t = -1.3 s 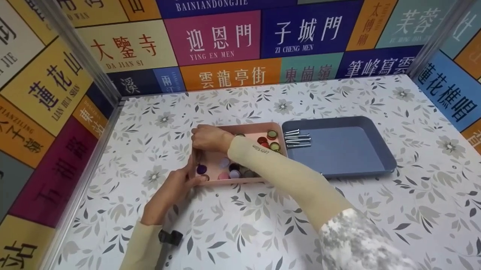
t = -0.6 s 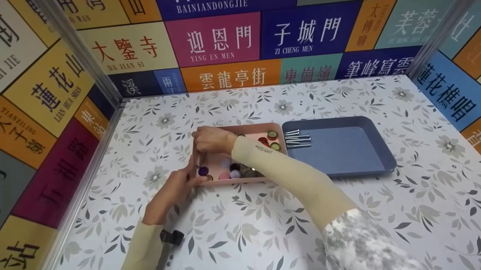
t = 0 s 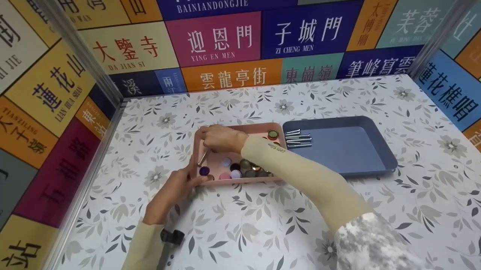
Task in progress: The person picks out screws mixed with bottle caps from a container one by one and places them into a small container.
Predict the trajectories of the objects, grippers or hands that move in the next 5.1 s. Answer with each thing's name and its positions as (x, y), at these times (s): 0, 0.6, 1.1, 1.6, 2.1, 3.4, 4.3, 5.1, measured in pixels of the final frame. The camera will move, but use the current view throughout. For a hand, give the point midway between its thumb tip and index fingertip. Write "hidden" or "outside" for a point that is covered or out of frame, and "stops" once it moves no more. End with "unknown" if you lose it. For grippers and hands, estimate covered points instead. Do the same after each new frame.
long silver screw: (203, 157) (217, 143) (227, 138) (235, 135) (246, 135) (296, 132) (300, 146) (299, 149)
right hand: (216, 144) (231, 133) (244, 131) (250, 127) (263, 127) (312, 126) (316, 137) (314, 143)

